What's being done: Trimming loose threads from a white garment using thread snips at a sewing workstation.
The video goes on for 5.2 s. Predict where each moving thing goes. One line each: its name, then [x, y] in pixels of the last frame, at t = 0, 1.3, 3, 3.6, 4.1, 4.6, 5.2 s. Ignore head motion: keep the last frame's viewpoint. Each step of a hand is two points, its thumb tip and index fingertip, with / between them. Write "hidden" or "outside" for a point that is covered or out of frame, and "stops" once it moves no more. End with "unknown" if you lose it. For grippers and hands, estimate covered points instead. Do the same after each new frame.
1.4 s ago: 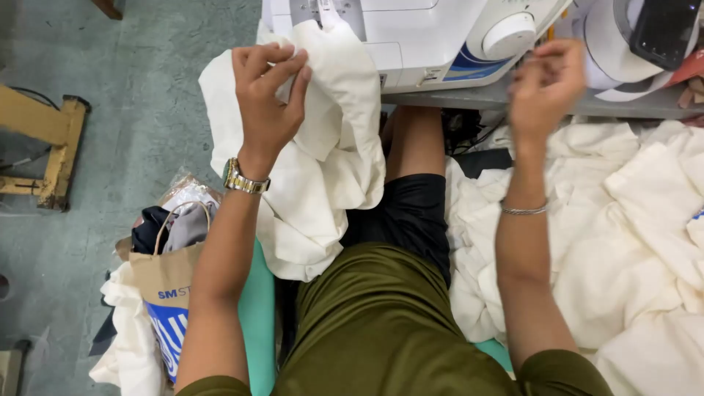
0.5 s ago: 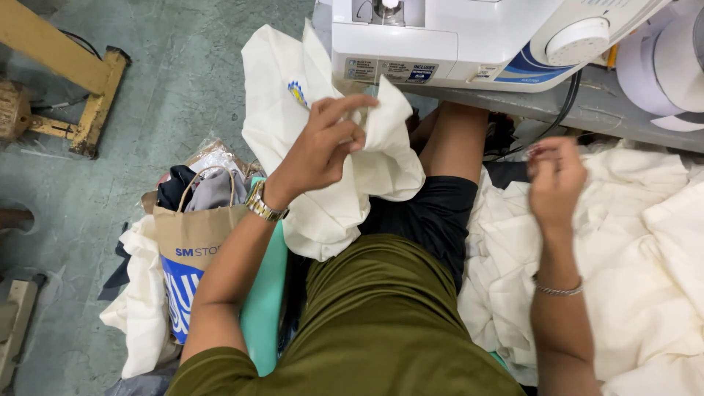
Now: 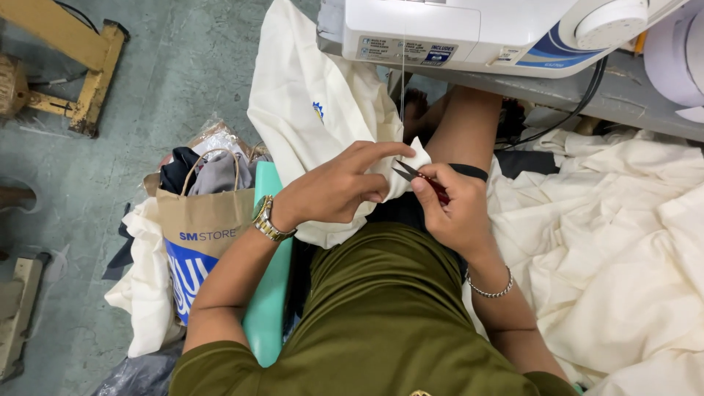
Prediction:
white garment with blue and yellow logo: [324, 132] [331, 124] [476, 190] [418, 168] [416, 167] [410, 164] [405, 164]
red-handled thread snips: [425, 181] [441, 187] hidden [433, 199] [428, 201] [423, 204] [419, 201]
left hand: [387, 194]/[377, 198] [378, 173]/[366, 172] [390, 201]/[398, 200] [371, 225]/[406, 185] [385, 194]/[403, 174] [385, 174]/[389, 172] [386, 174]/[387, 172]
right hand: [417, 177]/[416, 181] [419, 180]/[416, 185] outside/[689, 183] [410, 197]/[410, 193] [447, 206]/[430, 196] [410, 199]/[422, 196] [408, 195]/[419, 193]

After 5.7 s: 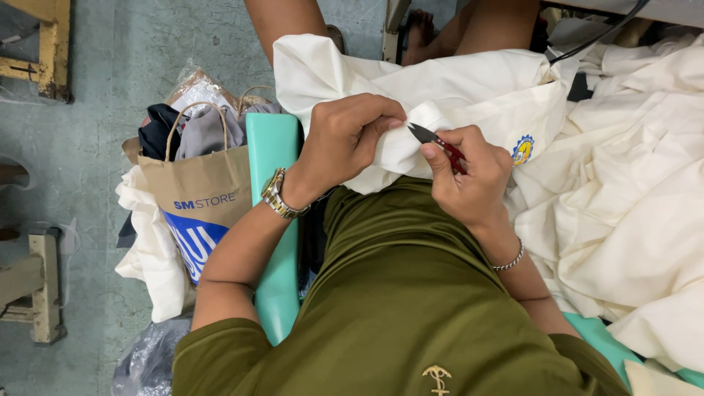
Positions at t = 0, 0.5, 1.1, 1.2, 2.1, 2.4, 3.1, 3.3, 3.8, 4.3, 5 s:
white garment with blue and yellow logo: [424, 99] [423, 98] [424, 98] [424, 99] [424, 99] [423, 102] [428, 111] [427, 110] [431, 108] [431, 108] [437, 108]
red-handled thread snips: [442, 145] [435, 146] [437, 152] [437, 153] [433, 157] [431, 169] [460, 170] [457, 167] [438, 162] [442, 164] [449, 165]
left hand: [397, 114]/[407, 116] [399, 118]/[399, 124] [396, 115]/[399, 108] [399, 120]/[400, 102] [382, 146]/[398, 132] [380, 146]/[391, 123] [385, 162]/[401, 158] [385, 153]/[401, 150] [391, 156]/[391, 156] [391, 154]/[405, 155] [399, 164]/[408, 135]
right hand: [430, 140]/[440, 138] [423, 140]/[434, 140] [429, 148]/[436, 147] [428, 151]/[439, 148] [422, 158]/[437, 152] [413, 172]/[423, 151] [444, 186]/[448, 161] [439, 173]/[451, 161] [423, 159]/[435, 158] [426, 162]/[437, 163] [442, 156]/[446, 170]

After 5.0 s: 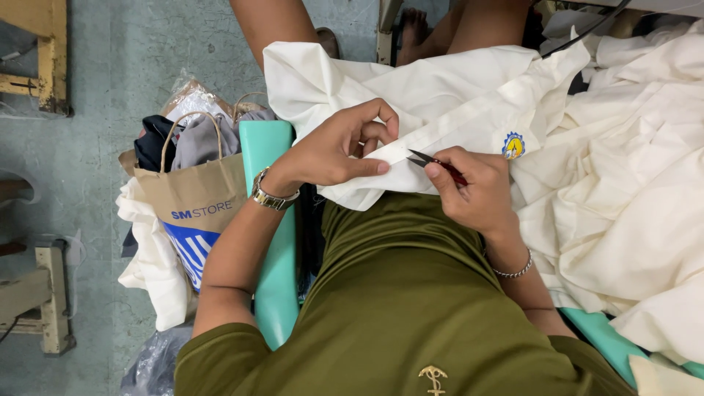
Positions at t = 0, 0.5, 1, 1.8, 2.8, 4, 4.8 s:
white garment with blue and yellow logo: [424, 110] [421, 109] [426, 111] [425, 106] [424, 104] [437, 107] [439, 105]
red-handled thread snips: [438, 166] [434, 165] [409, 191] [440, 165] [436, 171] [416, 188] [409, 192]
left hand: [388, 167]/[396, 138] [387, 170]/[396, 140] [381, 162]/[392, 139] [385, 173]/[405, 135] [380, 169]/[408, 137] [367, 167]/[402, 146] [375, 169]/[392, 172]
right hand: [431, 157]/[436, 171] [424, 156]/[431, 167] [410, 168]/[402, 169] [428, 165]/[430, 162] [425, 172]/[430, 169] [406, 192]/[411, 184] [399, 198]/[401, 186]

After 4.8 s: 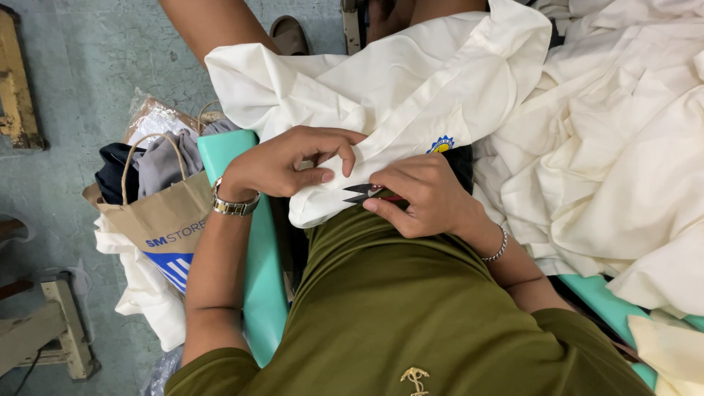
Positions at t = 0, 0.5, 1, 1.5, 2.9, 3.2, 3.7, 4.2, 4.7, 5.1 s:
red-handled thread snips: [375, 192] [389, 171] [392, 159] [398, 160] [402, 155] [397, 160] [369, 207] [387, 165] [392, 170] [397, 161]
left hand: [335, 175]/[351, 176] [338, 177]/[349, 163] [335, 179]/[343, 152] [335, 179]/[343, 151] [323, 186]/[331, 161] [336, 193]/[349, 147] [352, 160]/[354, 123] [350, 179]/[350, 133] [353, 179]/[353, 141] [353, 180]/[355, 143]
right hand: [366, 200]/[366, 186] [378, 178]/[384, 168] [381, 164]/[388, 157] [386, 163]/[394, 159] [377, 154]/[392, 152] [375, 150]/[383, 157] [350, 222]/[354, 199] [373, 166]/[381, 157] [377, 170]/[386, 167] [387, 157]/[394, 162]

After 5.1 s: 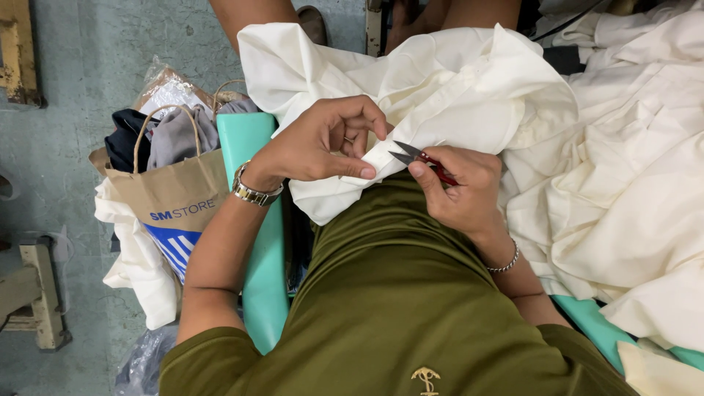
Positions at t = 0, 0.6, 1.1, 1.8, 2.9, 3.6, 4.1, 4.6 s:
red-handled thread snips: [424, 162] [423, 162] [419, 162] [401, 177] [388, 204] [419, 149] [420, 154] [417, 155]
left hand: [376, 175]/[383, 139] [374, 176]/[383, 140] [372, 177]/[384, 142] [368, 154]/[395, 109] [387, 148]/[400, 112] [375, 147]/[385, 109] [378, 151]/[389, 113] [378, 154]/[389, 117]
right hand: [414, 156]/[420, 162] [414, 156]/[421, 165] [407, 157]/[414, 165] [379, 174]/[387, 176] [372, 226]/[377, 192] [405, 151]/[414, 148] [405, 155]/[415, 152] [403, 154]/[413, 156]

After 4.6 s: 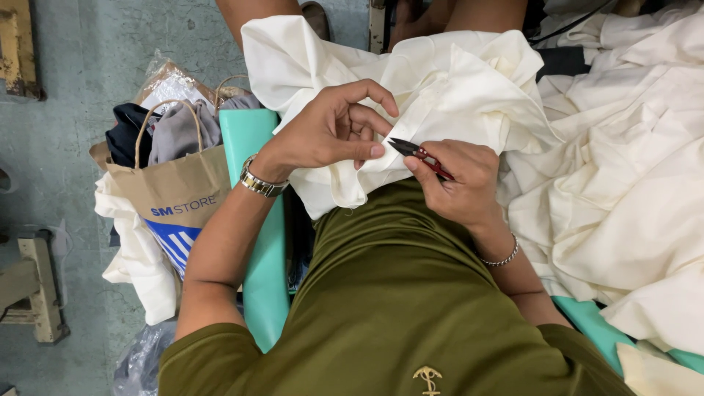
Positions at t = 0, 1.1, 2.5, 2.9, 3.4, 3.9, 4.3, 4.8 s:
white garment with blue and yellow logo: [409, 103] [409, 104] [395, 102] [406, 102] [405, 108] [396, 106] stops
red-handled thread snips: [421, 155] [436, 152] [452, 122] [449, 125] [461, 130] [450, 128] [437, 129] [463, 122]
left hand: [382, 153]/[394, 116] [379, 153]/[394, 118] [360, 175]/[429, 130] [409, 140]/[419, 121] [402, 129]/[403, 109] [402, 131]/[396, 117] [401, 135]/[398, 118] [398, 146]/[410, 130]
right hand: [407, 154]/[416, 156] [423, 149]/[429, 157] [439, 112]/[435, 114] [432, 114]/[431, 121] [446, 131]/[449, 121] [435, 128]/[438, 121] [423, 131]/[429, 123] [427, 125]/[465, 76]

